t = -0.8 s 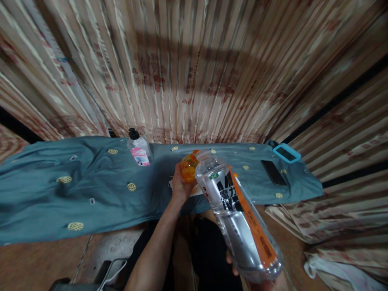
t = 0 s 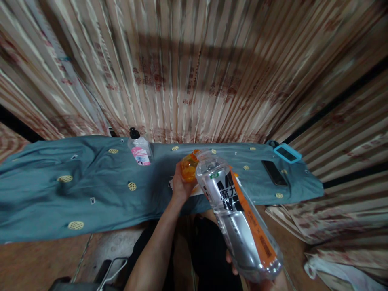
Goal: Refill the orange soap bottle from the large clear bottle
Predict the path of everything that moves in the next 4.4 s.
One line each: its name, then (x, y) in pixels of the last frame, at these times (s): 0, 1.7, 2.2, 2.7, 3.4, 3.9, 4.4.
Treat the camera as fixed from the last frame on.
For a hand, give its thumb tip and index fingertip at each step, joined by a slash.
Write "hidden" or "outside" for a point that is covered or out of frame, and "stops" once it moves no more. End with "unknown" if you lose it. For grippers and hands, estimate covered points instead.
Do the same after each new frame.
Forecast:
right hand: (264, 280)/(246, 237) (264, 279)/(243, 237) (266, 263)/(237, 235) (266, 255)/(245, 230) (266, 251)/(246, 233) (269, 271)/(251, 232) (259, 274)/(255, 238)

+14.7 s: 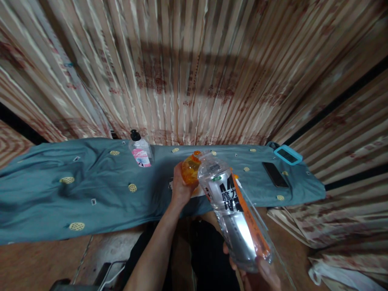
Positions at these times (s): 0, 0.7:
right hand: (260, 254)/(240, 232) (265, 256)/(248, 230)

